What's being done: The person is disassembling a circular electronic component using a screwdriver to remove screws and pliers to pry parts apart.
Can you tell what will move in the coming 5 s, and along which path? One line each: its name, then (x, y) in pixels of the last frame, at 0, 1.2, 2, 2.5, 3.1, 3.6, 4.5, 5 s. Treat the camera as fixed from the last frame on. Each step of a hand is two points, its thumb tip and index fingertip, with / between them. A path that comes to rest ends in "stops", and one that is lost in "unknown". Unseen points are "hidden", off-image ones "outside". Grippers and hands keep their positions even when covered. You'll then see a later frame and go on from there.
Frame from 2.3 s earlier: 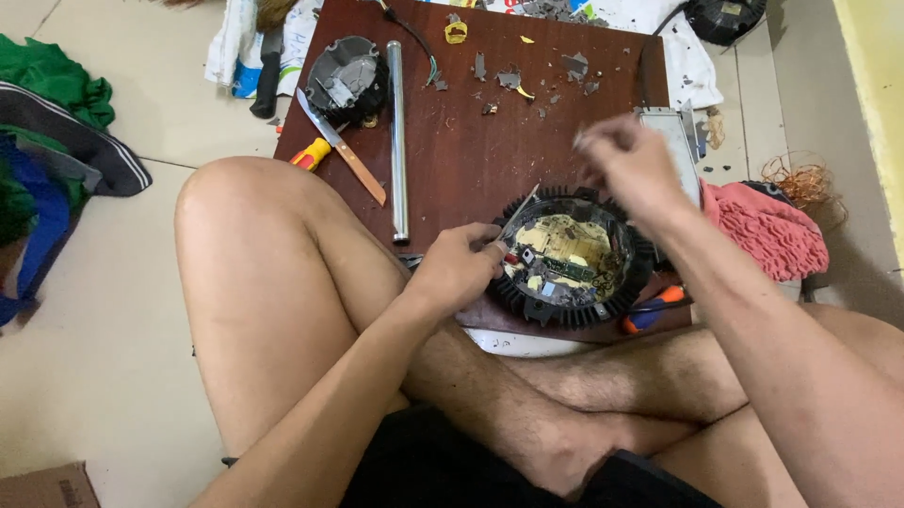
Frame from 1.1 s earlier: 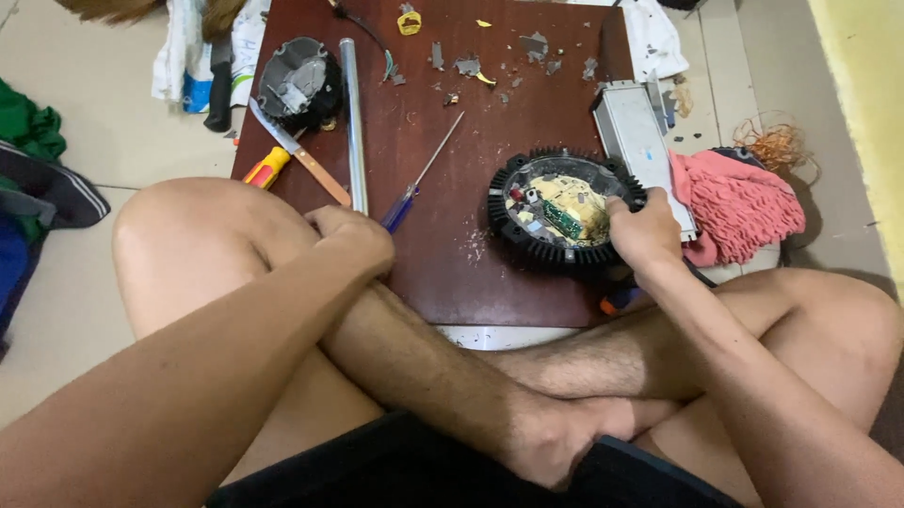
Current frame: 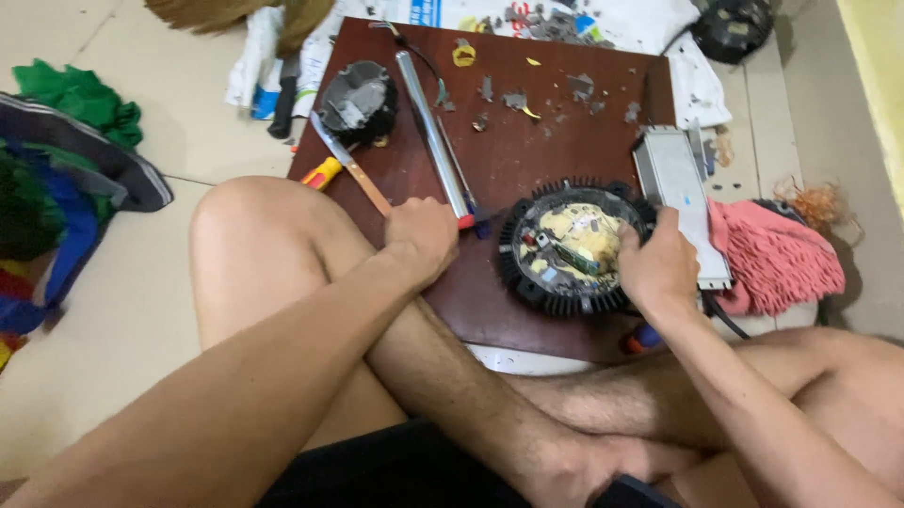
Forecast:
round black finned housing with circuit board: (573, 247) (574, 256) (585, 261) (578, 239) (577, 232) (584, 235) stops
red and black pliers: (460, 223) (472, 263) (521, 307) (536, 249) (482, 227) stops
pink cloth: (774, 257) (774, 257) (774, 257) (774, 257) (774, 257) (774, 257) (800, 186) (694, 150)
left hand: (440, 241)/(432, 235) (482, 268)/(469, 266) (542, 293)/(544, 311) (546, 283)/(525, 287) (493, 251)/(486, 245) (491, 239)/(483, 233) (479, 239)/(479, 244) (479, 241)/(475, 238)
right hand: (629, 226)/(656, 215) (627, 237)/(654, 215) (641, 247)/(674, 226) (616, 226)/(654, 202) (607, 213)/(598, 215) (582, 212)/(577, 241) (901, 163)/(884, 150) (799, 197)/(798, 203)

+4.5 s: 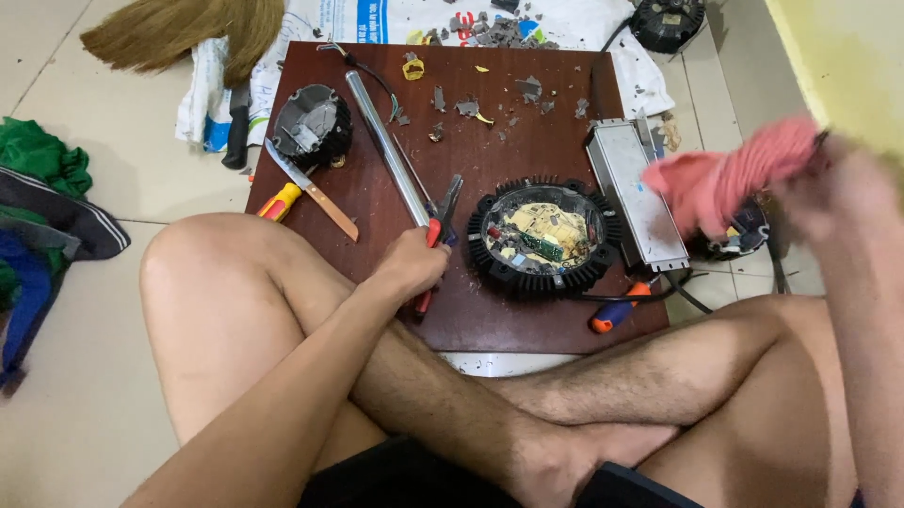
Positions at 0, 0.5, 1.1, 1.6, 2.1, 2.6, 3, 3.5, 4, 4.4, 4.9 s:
round black finned housing with circuit board: (542, 237) (542, 237) (545, 239) (544, 244) (553, 241) (559, 240) (549, 247) (541, 247) (539, 237) (533, 237) (528, 249)
red and black pliers: (435, 236) (439, 233) (439, 237) (442, 267) (488, 274) (484, 262) (475, 267) (471, 244) (473, 232) (465, 231) (534, 249)
pink cloth: (732, 172) (615, 154) stops
left hand: (440, 251)/(442, 255) (440, 253)/(437, 250) (434, 234)/(432, 227) (459, 263)/(448, 251) (507, 251)/(507, 264) (496, 230)/(504, 239) (502, 252)/(499, 273) (478, 264)/(459, 265) (468, 244)/(452, 240) (466, 251)/(448, 250) (545, 210)/(559, 219)
right hand: (828, 139)/(812, 128) (744, 179)/(744, 184) (586, 241)/(623, 220) (571, 271)/(623, 230) (575, 275)/(628, 236) (582, 268)/(636, 234) (586, 211)/(638, 193) (571, 169)/(585, 198) (584, 165)/(586, 197) (566, 162)/(576, 191) (566, 183)/(572, 221)

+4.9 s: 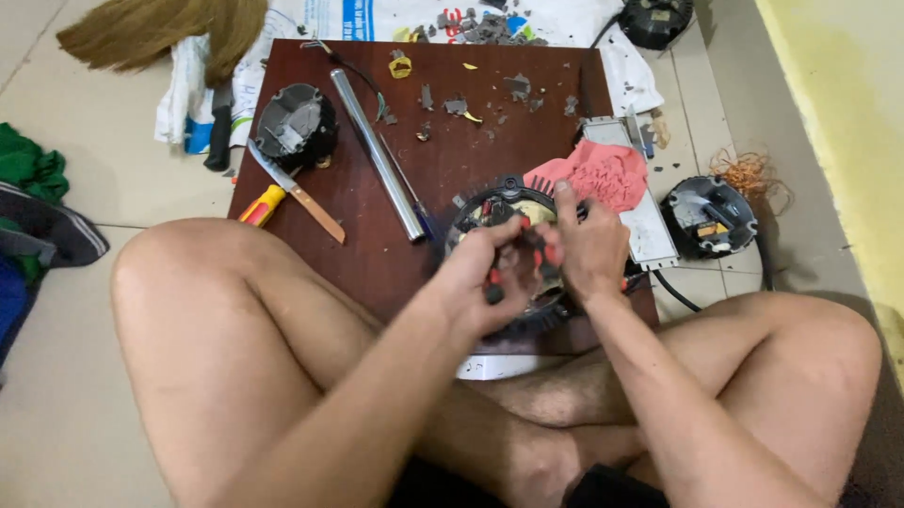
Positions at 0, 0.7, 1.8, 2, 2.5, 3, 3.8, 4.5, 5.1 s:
round black finned housing with circuit board: (511, 254) (504, 241) (506, 258) (505, 256) (497, 259) (471, 257) (489, 241) stops
red and black pliers: (517, 254) (467, 255) (443, 202) (439, 212) (459, 211) (393, 245) (391, 218) (447, 215) (419, 211)
left hand: (526, 215)/(541, 223) (488, 240)/(471, 250) (447, 207)/(441, 187) (452, 214)/(440, 210) (437, 224)/(427, 224) (402, 263)/(389, 272) (402, 231)/(387, 250) (441, 235)/(431, 227) (394, 235)/(389, 223)
right hand: (548, 186)/(555, 224) (555, 213)/(574, 226) (556, 230)/(556, 221) (553, 225)/(557, 214) (551, 222)/(550, 215) (502, 200)/(503, 191) (527, 200)/(536, 198) (519, 215)/(517, 196) (594, 182)/(614, 191)

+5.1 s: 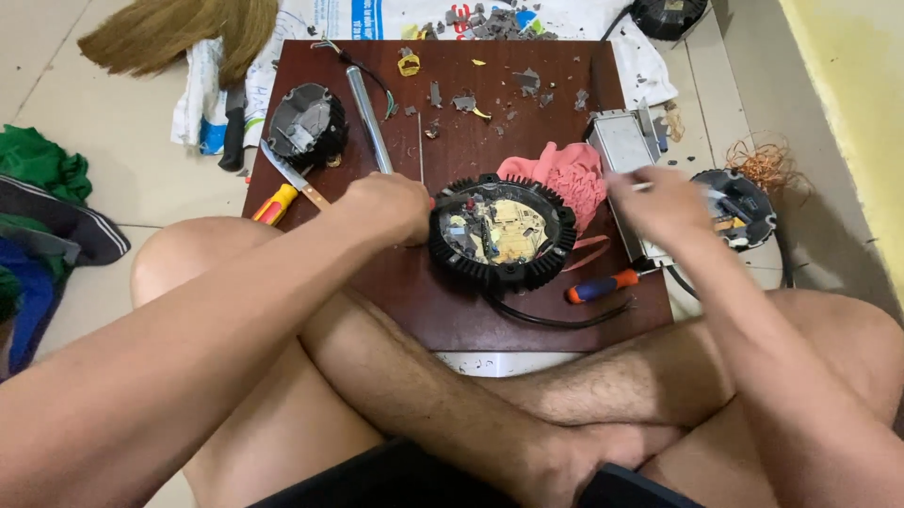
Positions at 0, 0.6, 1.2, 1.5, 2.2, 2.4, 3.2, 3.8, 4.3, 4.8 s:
round black finned housing with circuit board: (501, 234) (489, 233) (498, 247) (505, 242) (488, 234) (491, 240) (501, 236) (524, 234) (482, 233) (482, 238)
red and black pliers: (431, 203) (385, 221) (411, 217) (445, 259) (455, 211) (456, 219) (457, 255) (490, 231) (420, 225) (448, 234)
left hand: (406, 227)/(401, 215) (417, 207)/(411, 213) (434, 204)/(423, 206) (472, 251)/(464, 265) (428, 209)/(427, 217) (449, 219)/(426, 210) (485, 235)/(481, 246) (517, 260)/(509, 255) (445, 203)/(434, 216) (474, 258)/(454, 255)
right hand: (609, 172)/(630, 181) (522, 205)/(541, 180) (522, 203)/(563, 201) (535, 213)/(554, 206) (517, 192)/(539, 192) (524, 199)/(543, 196) (536, 204)/(557, 203) (584, 212)/(591, 228) (507, 229)/(541, 230) (515, 191)/(545, 217)

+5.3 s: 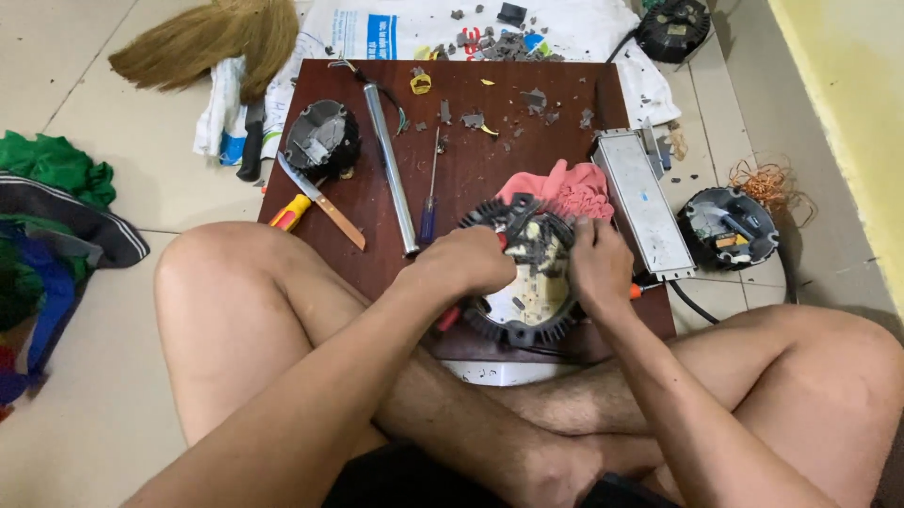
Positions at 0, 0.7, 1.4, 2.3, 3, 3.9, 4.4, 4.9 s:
round black finned housing with circuit board: (523, 272) (527, 273) (523, 269) (543, 234) (567, 242) (572, 255) (575, 260) (567, 260)
blue-handled screwdriver: (431, 190) (431, 190) (431, 190) (431, 190) (462, 265) (488, 277) (489, 270) (490, 265)
red and black pliers: (492, 254) (463, 199) (420, 228) (371, 231) (360, 237) stops
left hand: (506, 265)/(486, 266) (469, 214)/(457, 224) (423, 244)/(396, 231) (426, 226)/(426, 212) (465, 271)/(474, 266) (498, 286)/(506, 287) (484, 279)/(498, 282) (492, 271)/(496, 266)
right hand: (584, 218)/(584, 227) (680, 214)/(669, 210) (552, 288)/(588, 269) (603, 221)/(621, 199) (624, 215)/(624, 186) (621, 241)/(630, 214) (609, 244)/(615, 217) (612, 245)/(616, 219)

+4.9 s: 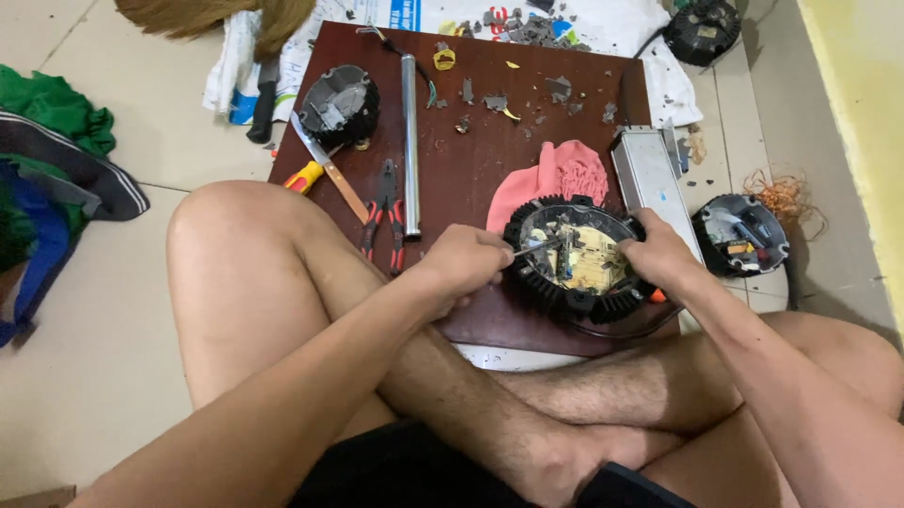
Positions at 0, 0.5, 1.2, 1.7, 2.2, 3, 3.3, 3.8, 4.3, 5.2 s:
left hand: (506, 261)/(509, 256) (502, 256)/(515, 260) (510, 308)/(519, 307) (499, 294)/(505, 295) (505, 271)/(514, 271) (506, 283)/(499, 275) (502, 282)/(498, 275) (495, 285)/(501, 288) (523, 320)/(531, 321) (515, 302)/(524, 310)
right hand: (619, 245)/(624, 221) (621, 247)/(625, 219) (621, 245)/(625, 217) (611, 243)/(632, 224) (585, 252)/(576, 236) (572, 259)/(590, 251) (586, 266)/(590, 257) (577, 268)/(586, 252) (582, 261)/(588, 249) (584, 256)/(592, 243)

